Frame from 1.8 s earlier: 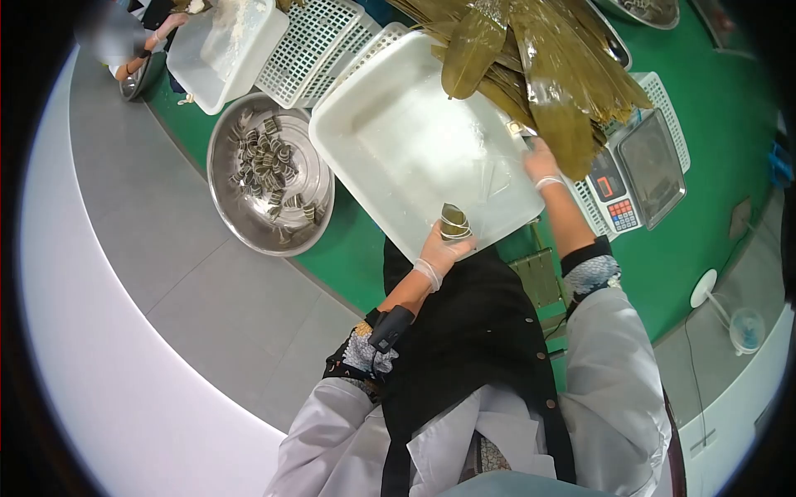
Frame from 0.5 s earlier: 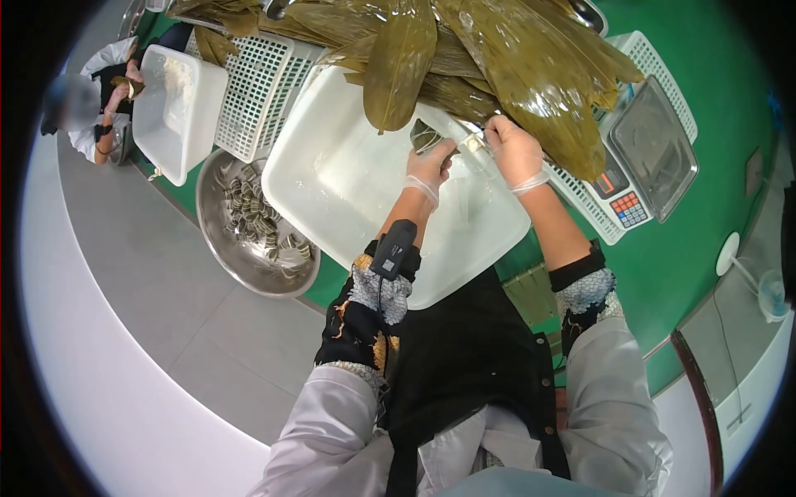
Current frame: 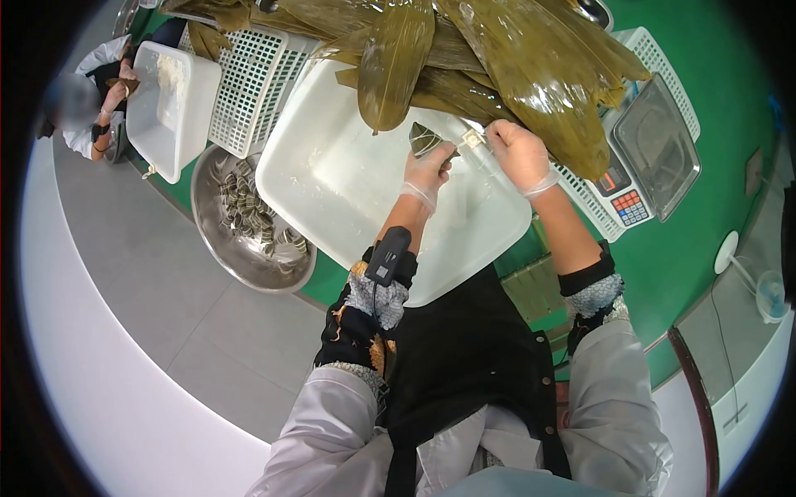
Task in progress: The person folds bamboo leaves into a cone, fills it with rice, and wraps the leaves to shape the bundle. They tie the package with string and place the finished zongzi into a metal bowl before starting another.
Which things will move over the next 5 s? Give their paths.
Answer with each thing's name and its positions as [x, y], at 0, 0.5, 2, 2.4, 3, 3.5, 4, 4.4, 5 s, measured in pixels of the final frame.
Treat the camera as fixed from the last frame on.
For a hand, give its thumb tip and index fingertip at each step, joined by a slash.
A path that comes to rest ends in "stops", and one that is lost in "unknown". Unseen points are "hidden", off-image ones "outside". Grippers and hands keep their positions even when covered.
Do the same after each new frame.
right hand: [492, 135]/[495, 135] [487, 147]/[492, 146] [487, 152]/[490, 150] [490, 152]/[493, 149] [488, 150]/[490, 147] [490, 151]/[492, 146] [489, 150]/[491, 145] [489, 146]/[489, 142] [496, 137]/[494, 136]

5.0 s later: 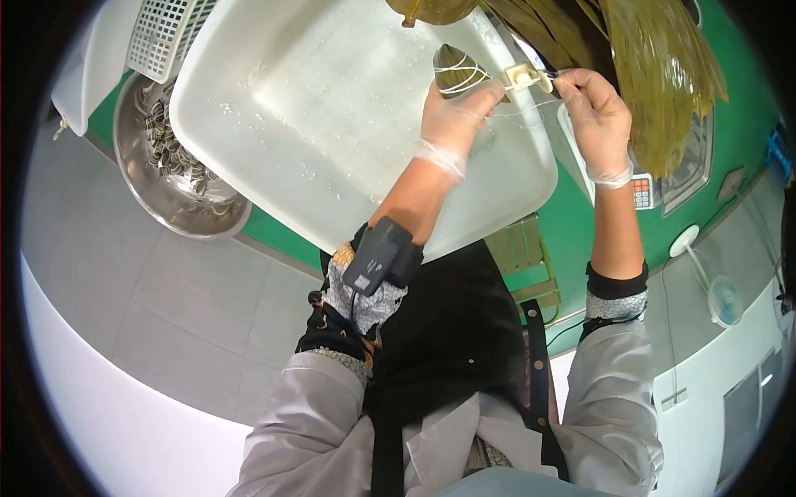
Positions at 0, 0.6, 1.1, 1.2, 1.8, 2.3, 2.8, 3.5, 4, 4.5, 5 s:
string-tied zongzi: [458, 73] [387, 140] outside outside hidden hidden hidden outside outside outside outside
left hand: [503, 90]/[483, 81] [430, 169]/[424, 140] outside outside unknown
right hand: [561, 85]/[558, 82] [507, 223]/[509, 188] [468, 492]/[455, 469] outside outside unknown

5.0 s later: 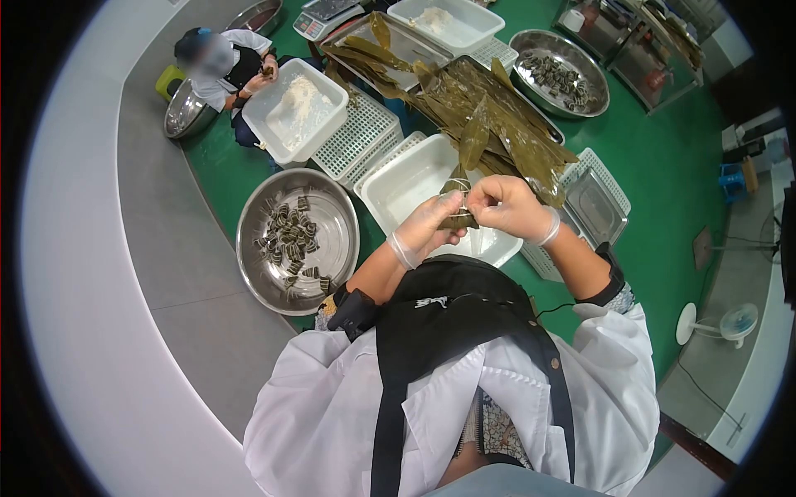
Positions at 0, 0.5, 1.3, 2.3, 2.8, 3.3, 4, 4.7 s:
long bamboo leaf: hidden hidden hidden [529, 168] [539, 135] [517, 192] [509, 198] [466, 196]
left hand: [458, 192]/[470, 208] [460, 194]/[474, 197] [322, 228]/[330, 232] [456, 255]/[449, 256] [505, 190]/[507, 195] [518, 199]/[519, 190] [489, 221]/[485, 218] [450, 227]/[452, 221]
right hand: [476, 213]/[476, 214] [491, 217]/[491, 211] [508, 260]/[508, 269] [546, 197]/[549, 203] [544, 206]/[547, 197] [554, 200]/[548, 194] [528, 188]/[523, 179] [496, 167]/[498, 170]

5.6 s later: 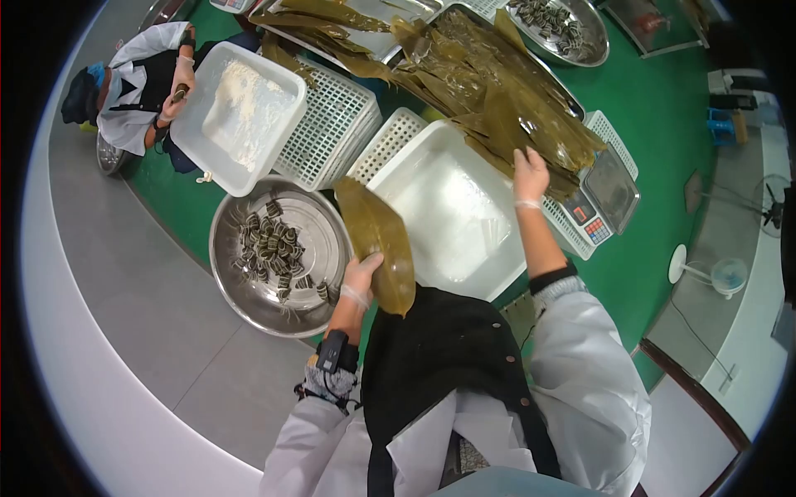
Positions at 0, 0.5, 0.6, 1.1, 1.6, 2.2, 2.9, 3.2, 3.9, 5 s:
long bamboo leaf: [377, 242] [405, 248] [418, 268] [472, 327] [510, 385] [503, 401] [508, 405] [502, 398] [488, 394] [512, 449]
long bamboo leaf: [502, 127] [397, 232] [414, 267] [481, 347] [518, 398] [515, 411] [520, 415] [514, 407] [501, 406] [519, 465]
left hand: [381, 254]/[380, 243] [411, 256]/[416, 239] [417, 267]/[423, 245] [463, 321]/[474, 304] [502, 402]/[502, 371] [488, 421]/[486, 393] [494, 420]/[493, 390] [485, 419]/[482, 392] [459, 420]/[467, 398] [521, 442]/[531, 406]
right hand: [515, 153]/[523, 147] [435, 283]/[419, 265] [448, 289]/[434, 271] [477, 371]/[476, 360] [555, 357]/[548, 334] [553, 374]/[546, 358] [564, 375]/[557, 359] [581, 341]/[577, 327] [637, 325]/[643, 304] [559, 437]/[559, 436]

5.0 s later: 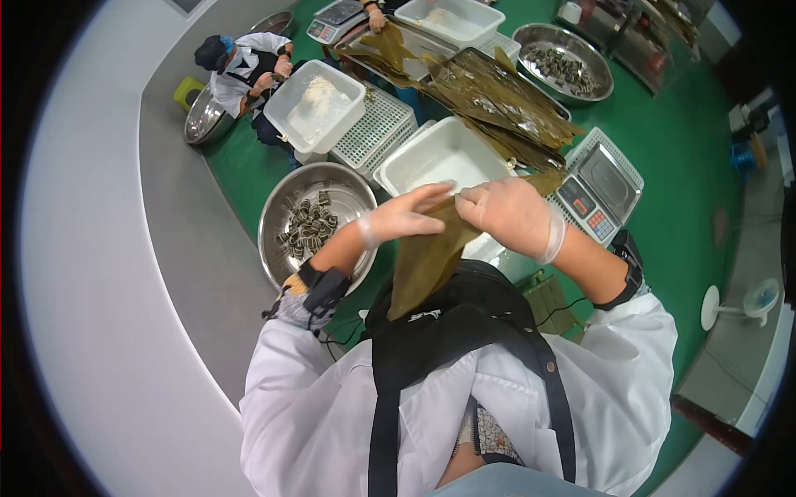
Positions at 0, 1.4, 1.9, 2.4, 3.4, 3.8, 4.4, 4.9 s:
long bamboo leaf: [435, 240] [476, 222] [475, 216] [473, 208] [437, 236] [450, 219] [461, 211] [463, 203]
long bamboo leaf: [435, 240] [476, 222] [475, 216] [473, 208] [437, 236] [450, 219] [461, 211] [463, 203]
left hand: [442, 225]/[454, 193] [466, 196]/[474, 177] [457, 182]/[463, 178] [440, 159]/[453, 165] [424, 197]/[435, 168] [435, 198]/[447, 175] [439, 174]/[446, 176] [423, 145]/[445, 158]
right hand: [481, 213]/[478, 207] [524, 192]/[508, 183] [514, 199]/[503, 188] [497, 194]/[482, 186] [490, 201]/[482, 189] [500, 196]/[479, 180] [493, 198]/[479, 188] [481, 188]/[466, 179]

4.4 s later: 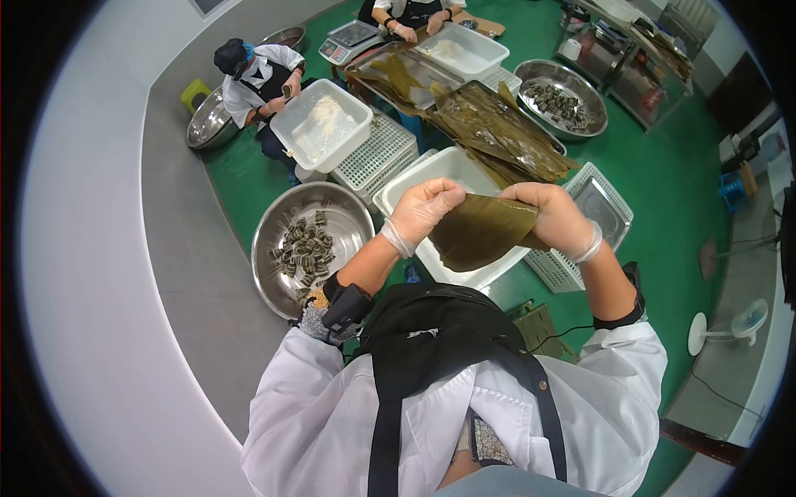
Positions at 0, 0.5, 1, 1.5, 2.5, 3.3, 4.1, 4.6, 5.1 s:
long bamboo leaf: [480, 229] [484, 221] [464, 229] [444, 228] [314, 191] [257, 188] [265, 176] [279, 145] [295, 159]
long bamboo leaf: [480, 229] [484, 221] [464, 229] [444, 228] [314, 191] [257, 188] [265, 176] [279, 145] [295, 159]
left hand: [462, 195]/[466, 198] [454, 167]/[469, 180] [426, 152]/[455, 149] [394, 155]/[421, 151] [277, 152]/[298, 139] [234, 169]/[257, 155] [239, 156]/[257, 150] [261, 138]/[278, 135] [279, 157]/[292, 156]
right hand: [510, 218]/[498, 209] [502, 208]/[489, 199] [464, 212]/[460, 207] [468, 227]/[475, 184] [317, 185]/[318, 182] [244, 172]/[241, 166] [253, 163]/[254, 166] [324, 92]/[330, 98] [327, 133]/[331, 135]

